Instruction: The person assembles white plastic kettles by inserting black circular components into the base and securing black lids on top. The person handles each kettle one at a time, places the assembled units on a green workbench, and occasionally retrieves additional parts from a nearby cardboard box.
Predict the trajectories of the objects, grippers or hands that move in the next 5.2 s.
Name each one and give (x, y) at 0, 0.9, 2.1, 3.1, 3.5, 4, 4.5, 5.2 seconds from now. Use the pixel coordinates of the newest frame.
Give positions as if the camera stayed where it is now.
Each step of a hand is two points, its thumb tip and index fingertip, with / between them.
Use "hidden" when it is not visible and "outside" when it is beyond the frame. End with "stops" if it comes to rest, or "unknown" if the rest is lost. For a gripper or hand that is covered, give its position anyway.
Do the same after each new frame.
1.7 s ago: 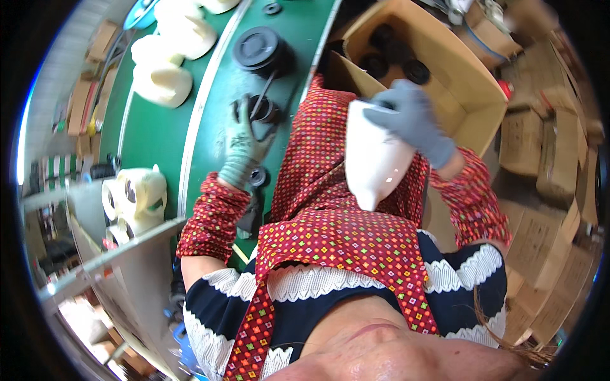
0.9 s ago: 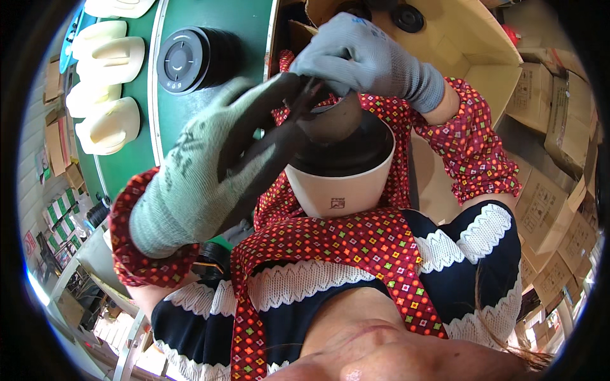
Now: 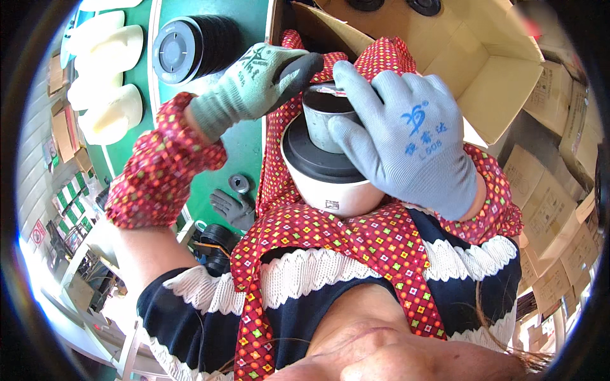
white plastic kettle: (334, 176) (330, 94) (101, 114) stops
white plastic kettle: (133, 209) (133, 209) (133, 209) (200, 123) (242, 134) (221, 138) (234, 139) (296, 118)
metal cup wrench with crossbar: (330, 116) (223, 93) (199, 138) stops
black round kettle base: (177, 51) (177, 51) (177, 51) (177, 51) (177, 51) (237, 9) (248, 99) (399, 117)
left hand: (306, 77)/(315, 57) (223, 103)/(200, 95) (132, 120)/(110, 144) (234, 151)/(208, 137) (242, 119)/(249, 91) (182, 153)/(191, 119) (277, 138)/(262, 111) (227, 105)/(229, 88)
right hand: (340, 121)/(345, 73) (368, 38)/(377, 25) (321, 80)/(309, 84) (259, 59)/(254, 55) (315, 73)/(284, 72) (243, 37)/(222, 3) (283, 130)/(263, 33) (390, 111)/(348, 21)

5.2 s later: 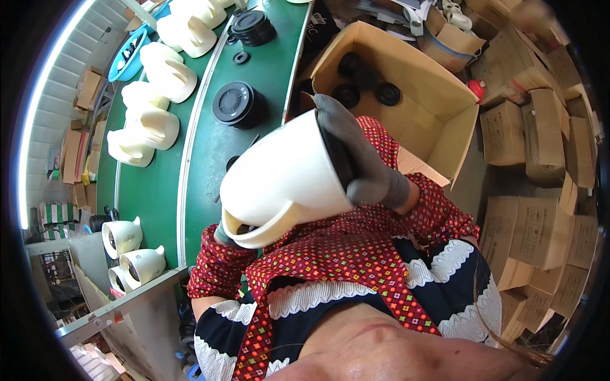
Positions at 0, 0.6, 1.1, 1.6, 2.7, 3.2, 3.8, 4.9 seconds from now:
white plastic kettle: (286, 176) (278, 164) (273, 173) (269, 161) (330, 191) (338, 201) hidden (326, 188)
metal cup wrench with crossbar: (234, 164) hidden hidden hidden (237, 175) (317, 169) (321, 160) (321, 178)
black round kettle base: (337, 155) (327, 127) hidden hidden (326, 153) (338, 191) hidden (319, 194)
left hand: (236, 171)/(239, 159) (234, 172)/(242, 158) (251, 156)/(242, 130) (267, 201)/(276, 157) (233, 197)/(220, 166) (270, 186)/(280, 153) (417, 169)/(407, 167) (300, 161)/(316, 145)
right hand: (340, 160)/(316, 110) (336, 149)/(318, 101) (305, 177)/(291, 137) (300, 210)/(287, 160) (339, 135)/(340, 147) (312, 146)/(298, 124) (311, 163)/(300, 154) (336, 183)/(325, 148)

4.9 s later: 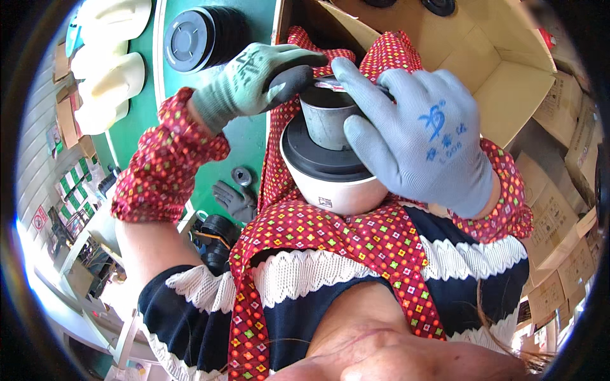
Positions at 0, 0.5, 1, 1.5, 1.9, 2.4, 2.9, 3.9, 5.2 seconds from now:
white plastic kettle: (334, 176) (351, 197) (360, 102) (165, 117) (144, 97) (141, 83) stops
white plastic kettle: (125, 201) (125, 201) (125, 201) (125, 201) (125, 201) (125, 168) (100, 204) (206, 107) (310, 120)
metal cup wrench with crossbar: (332, 114) (312, 66) (256, 95) (258, 89) stops
black round kettle base: (326, 152) (353, 153) (371, 43) hidden hidden hidden hidden hidden hidden
black round kettle base: (189, 40) (189, 40) (189, 40) (189, 40) (189, 40) (189, 40) (189, 40) (189, 40) (387, 49)
left hand: (302, 80)/(326, 56) (269, 74)/(260, 58) (263, 121)/(235, 91) (203, 132)/(204, 121) (150, 99)/(154, 105) (136, 153)/(134, 163) (138, 189)/(127, 186) (247, 114)/(230, 81) (234, 95)/(192, 75)
right hand: (355, 122)/(338, 69) (390, 125)/(371, 65) (383, 65)/(390, 39) (314, 19)/(299, 17) (318, 44)/(304, 48) (342, 57)/(329, 61) (245, 105)/(224, 91) (269, 38)/(256, 9) (373, 37)/(343, 16)

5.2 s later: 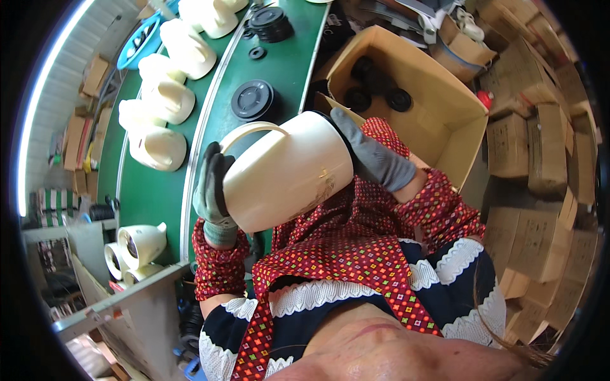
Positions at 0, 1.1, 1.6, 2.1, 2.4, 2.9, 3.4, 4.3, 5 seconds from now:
white plastic kettle: (286, 171) (306, 169) (301, 172) (306, 168) (286, 183) (299, 173) (318, 169) (317, 159) (324, 147)
black round kettle base: (341, 141) (354, 158) (345, 159) hidden hidden hidden hidden hidden hidden
left hand: (237, 174)/(211, 152) (247, 152)/(240, 123) (258, 163)/(253, 139) (268, 155)/(260, 125) (268, 164)/(268, 125) (282, 211)/(303, 174) (317, 203)/(320, 169) (305, 194)/(315, 155) (323, 192)/(312, 155)
right hand: (332, 133)/(312, 119) (360, 140)/(336, 112) (339, 170)/(332, 124) (336, 147)/(327, 131) (320, 182)/(304, 134) (328, 206)/(312, 180) (332, 200)/(329, 173) (326, 192)/(324, 159) (379, 110)/(358, 105)

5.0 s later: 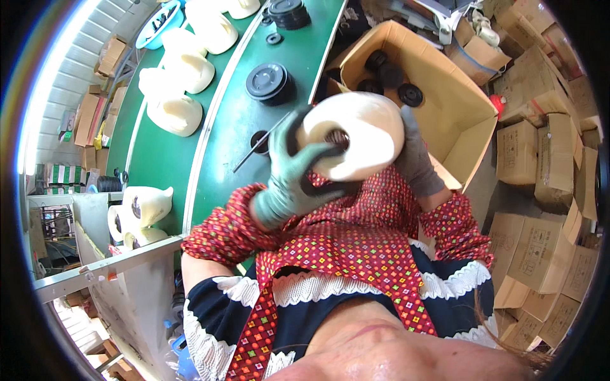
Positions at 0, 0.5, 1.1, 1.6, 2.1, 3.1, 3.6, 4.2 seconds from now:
white plastic kettle: (351, 136) (362, 184) (371, 201) (374, 237) (355, 215) (368, 196) (353, 130) (163, 111)
metal cup wrench with crossbar: (261, 143) (261, 143) (341, 136) (348, 154) (354, 172) (270, 143) (268, 153) (268, 153)
black round kettle base: hidden (354, 142) (375, 177) (367, 184) (359, 191) (368, 159) hidden hidden
left hand: (344, 184)/(338, 143) (255, 169)/(245, 131) (300, 161)/(309, 132) (428, 181)/(432, 158) (327, 150)/(346, 124) (257, 159)/(253, 159) (304, 208)/(285, 157) (173, 117)/(174, 121)
right hand: (408, 107)/(386, 100) (356, 153)/(362, 140) (360, 122)/(351, 101) (368, 154)/(352, 137) (365, 163)/(365, 138) (376, 189)/(380, 153) (395, 76)/(378, 80) (334, 157)/(331, 142)

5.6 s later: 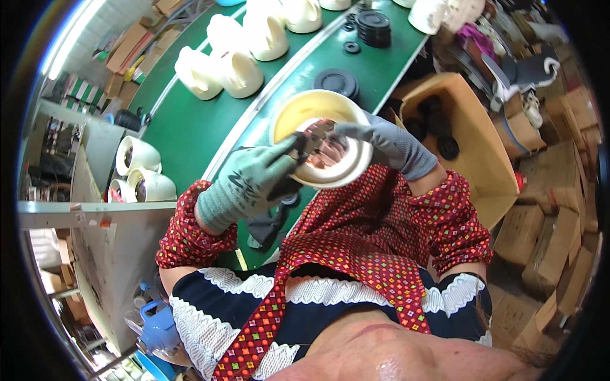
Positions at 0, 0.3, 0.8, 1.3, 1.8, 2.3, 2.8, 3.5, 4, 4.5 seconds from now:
white plastic kettle: (320, 139) (376, 155) (291, 154) (294, 168) (349, 165) (343, 167) (377, 174) (378, 158) (370, 156) (378, 160)
black round kettle base: (335, 84) (335, 84) (335, 84) (346, 93) (411, 150) (456, 179) (472, 190) hidden hidden hidden
left hand: (289, 184)/(292, 161) (307, 154)/(297, 109) (279, 160)/(276, 137) (284, 176)/(280, 153) (321, 171)/(321, 142) (309, 144)/(312, 123) (322, 148)/(328, 123) (342, 133)/(351, 106) (331, 186)/(362, 147) (350, 191)/(371, 161)
right hand: (341, 126)/(332, 113) (422, 161)/(401, 149) (345, 136)/(352, 103) (333, 116)/(343, 85) (389, 188)/(391, 133) (425, 193)/(422, 136) (419, 219)/(420, 142) (395, 160)/(399, 140) (370, 199)/(369, 156) (371, 193)/(372, 171)

